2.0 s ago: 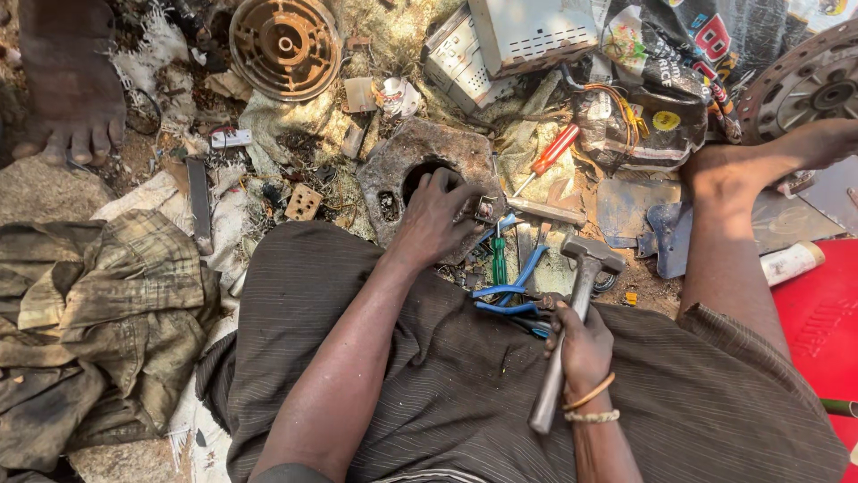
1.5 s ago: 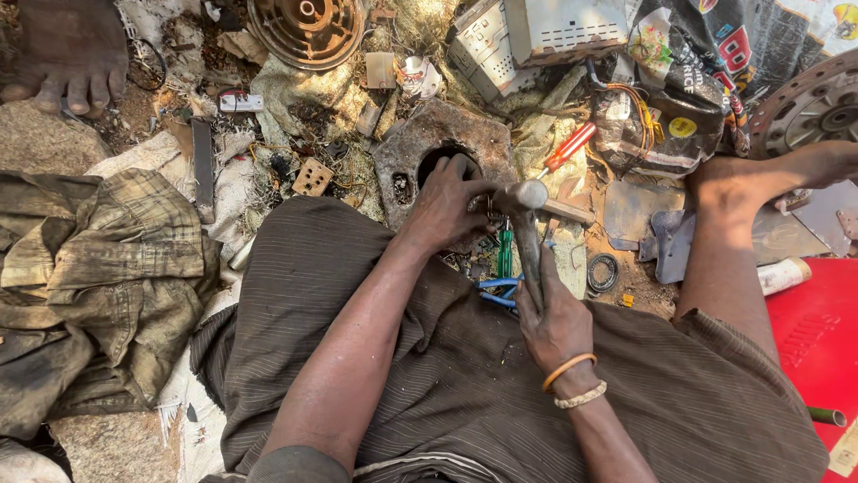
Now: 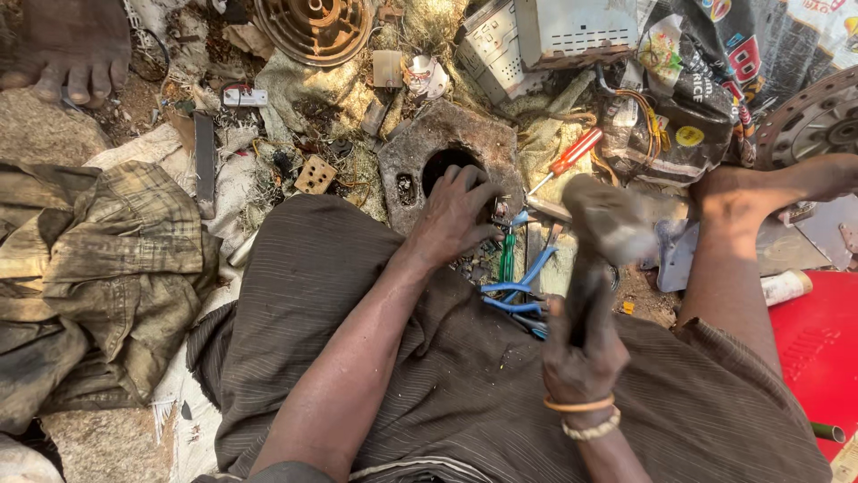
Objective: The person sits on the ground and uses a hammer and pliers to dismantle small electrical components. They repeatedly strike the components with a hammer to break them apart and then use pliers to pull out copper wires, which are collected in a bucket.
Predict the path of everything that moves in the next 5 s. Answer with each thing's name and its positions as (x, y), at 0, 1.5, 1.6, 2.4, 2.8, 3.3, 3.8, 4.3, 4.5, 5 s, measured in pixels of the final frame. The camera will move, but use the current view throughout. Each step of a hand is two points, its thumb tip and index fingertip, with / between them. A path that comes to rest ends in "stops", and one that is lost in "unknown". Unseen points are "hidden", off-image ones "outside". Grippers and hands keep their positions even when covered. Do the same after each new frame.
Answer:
steel hammer: (594, 262) (532, 257) (563, 272) (774, 456) stops
small copper-wound coil core: (499, 211) (488, 211) (494, 203) (569, 350) (575, 373) (582, 376) (610, 371) (594, 386) (593, 381) (590, 378)
strand of copper wire: hidden hidden hidden hidden (562, 366) (570, 370) (449, 312) (560, 379) (556, 368) (563, 365)
left hand: (500, 240)/(502, 192) (491, 243)/(490, 193) (497, 239)/(492, 188) (539, 362)/(589, 350) (587, 411)/(552, 350) (564, 372)/(550, 350) (179, 227)/(205, 218) (600, 418)/(577, 363) (588, 392)/(557, 366) (552, 357)/(552, 358)
right hand: (555, 298)/(616, 268) (518, 295)/(545, 252) (544, 297)/(570, 265) (575, 360)/(565, 303) (551, 397)/(593, 356) (558, 396)/(609, 363) (584, 382)/(632, 350) (565, 389)/(613, 362) (559, 396)/(609, 356) (558, 394)/(616, 361)

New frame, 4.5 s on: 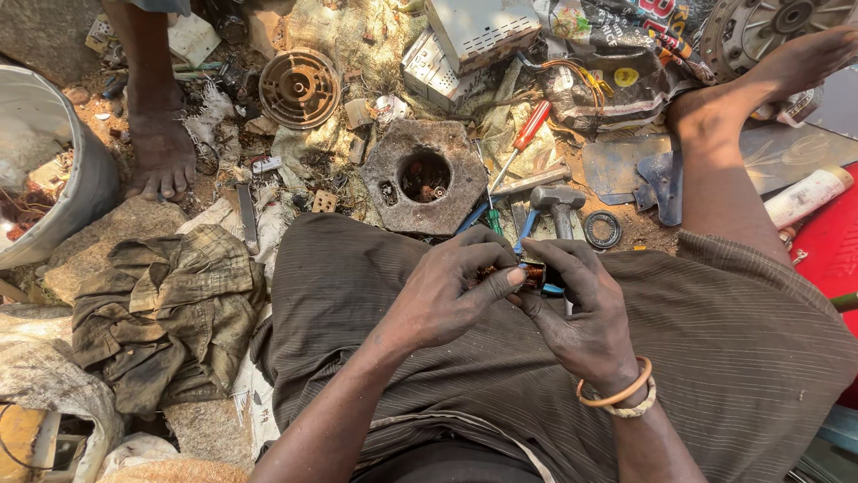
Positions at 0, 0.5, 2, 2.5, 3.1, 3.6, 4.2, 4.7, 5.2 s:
small copper-wound coil core: (531, 275) (514, 267) (559, 257) (534, 272) (542, 255) (520, 269) (592, 235) (558, 259) (583, 249)
strand of copper wire: (493, 272) (486, 262) (426, 264) (491, 274) (453, 311) (363, 305) (273, 202) (480, 321) (451, 274)
left hand: (517, 279)/(506, 277) (470, 256)/(481, 262) (337, 242)/(339, 252) (513, 285)/(499, 262) (477, 274)/(458, 282) (498, 284)/(478, 266) (118, 198)/(108, 208) (551, 273)/(540, 233) (445, 211)/(446, 216)
right hand: (513, 299)/(528, 246) (498, 290)/(524, 243) (539, 273)/(569, 229) (518, 288)/(537, 238) (524, 270)/(544, 228) (509, 291)/(517, 246) (573, 253)/(590, 209) (540, 277)/(553, 221) (557, 267)/(576, 221)

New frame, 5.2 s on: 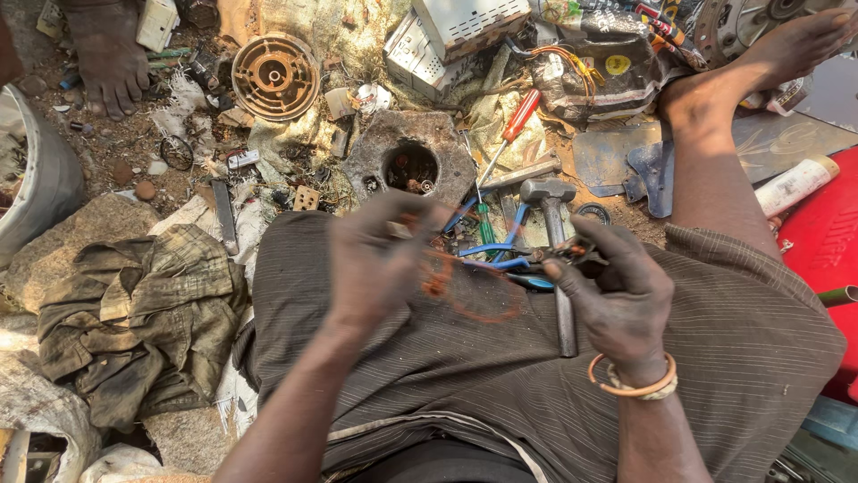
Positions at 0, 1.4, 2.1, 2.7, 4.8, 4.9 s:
small copper-wound coil core: (579, 251) (594, 251) (603, 255) (567, 268) (619, 249) (616, 249)
strand of copper wire: (442, 279) (357, 234) (253, 270) (473, 307) hidden hidden
left hand: (435, 213)/(436, 218) (355, 209)/(353, 216) (234, 247)/(218, 217) (520, 275)/(517, 269) (57, 243)/(46, 240) (71, 241)/(59, 233)
right hand: (552, 269)/(572, 222) (570, 274)/(597, 220) (580, 275)/(605, 228) (547, 294)/(567, 242) (587, 268)/(617, 222) (586, 269)/(616, 222)

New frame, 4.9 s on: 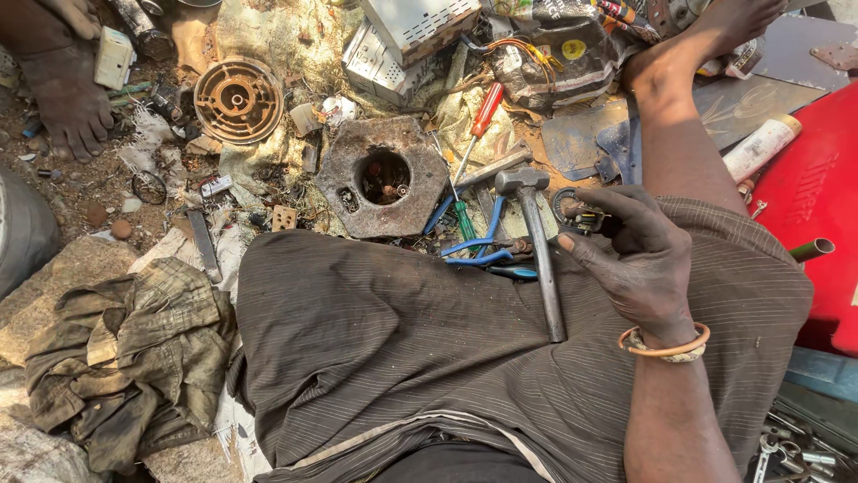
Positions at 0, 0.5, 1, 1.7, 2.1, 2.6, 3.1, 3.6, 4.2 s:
small copper-wound coil core: (587, 220) (535, 244) (531, 242) hidden hidden hidden hidden hidden hidden
strand of copper wire: hidden (458, 258) (444, 235) (378, 279) (380, 310) (434, 262) (519, 245) (352, 196) hidden
left hand: (53, 275)/(40, 269) (450, 255)/(451, 218) (461, 229)/(454, 230) (448, 332)/(444, 324) (425, 376)/(422, 357) (317, 321)/(345, 321) (401, 287)/(412, 248) (241, 249)/(297, 243) outside
right hand: (562, 244)/(583, 194) (519, 267)/(530, 220) (517, 258)/(533, 208) (273, 312)/(270, 248) outside (426, 297)/(413, 288) (505, 221)/(488, 237) (412, 328)/(360, 320) (581, 207)/(566, 198)

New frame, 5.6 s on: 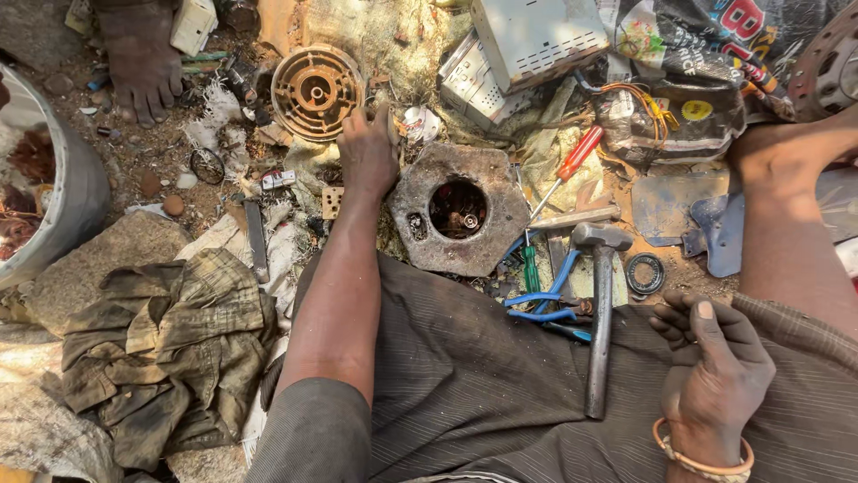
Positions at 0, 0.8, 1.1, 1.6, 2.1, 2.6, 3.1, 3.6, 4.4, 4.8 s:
small boxy electrical component: (379, 121) (548, 282) (564, 308) (578, 308) (560, 313) (599, 311) (585, 310) (560, 327) (534, 322) (560, 302)
small grey metal cover: hidden (538, 283) (552, 307) (560, 305) (497, 258) (444, 218) hidden hidden hidden hidden
left hand: (388, 139)/(384, 109) (555, 308)/(554, 259) (565, 324)/(562, 283) (546, 285)/(559, 272) (553, 298)/(556, 285) (443, 200)/(460, 185) (571, 317)/(547, 281) (550, 334)/(544, 306) (506, 304)/(515, 292) (146, 340)/(168, 339)
right hand: (705, 303)/(695, 298) (563, 307)/(585, 263) (582, 330)/(599, 307) (637, 312)/(621, 298) (583, 304)/(563, 305) (624, 290)/(619, 283) (581, 324)/(592, 288) (543, 336)/(555, 295) (525, 339)/(527, 300) (548, 324)/(556, 284)

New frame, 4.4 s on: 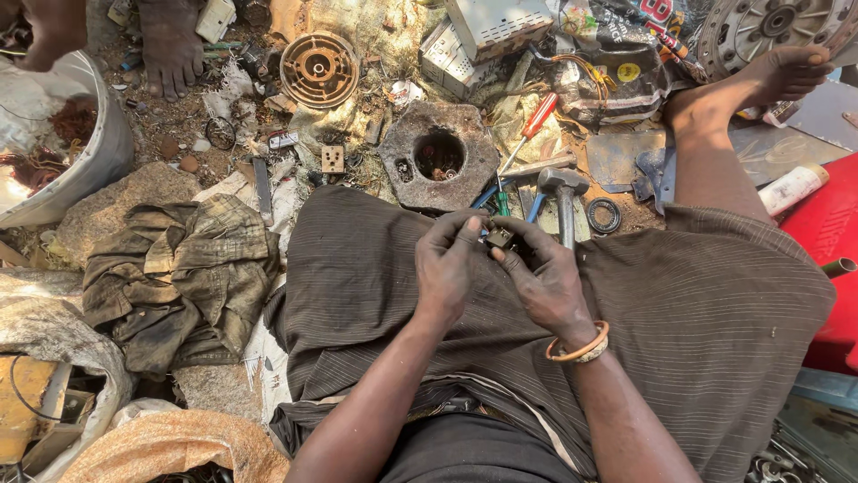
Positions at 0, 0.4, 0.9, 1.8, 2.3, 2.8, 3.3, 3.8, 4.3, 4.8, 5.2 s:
steel hammer: (566, 215) (566, 215) (566, 215) (566, 215) (566, 215) (563, 218) (570, 249) (528, 191) (511, 193) (517, 191) (596, 265)
small boxy electrical component: (499, 239) (520, 224) (510, 220) (492, 191) (513, 209) (489, 206) (490, 185) (492, 178) (486, 180) stops
left hand: (474, 222)/(482, 217) (179, 210)/(194, 221) (120, 457)/(98, 450) (493, 199)/(495, 164) (510, 223)/(518, 188) (498, 217)/(493, 184) (483, 192)/(480, 170) (488, 192)/(478, 173) (489, 193)/(477, 171) (487, 193)/(480, 171) (497, 199)/(485, 178)
right hand: (493, 255)/(492, 220) (511, 243)/(516, 210) (515, 234)/(518, 199) (516, 207)/(531, 188) (528, 204)/(526, 200) (546, 221)/(555, 213) (554, 230)/(560, 229) (514, 219)/(539, 178) (504, 220)/(519, 177) (509, 214)/(528, 173) (580, 236)/(595, 225)

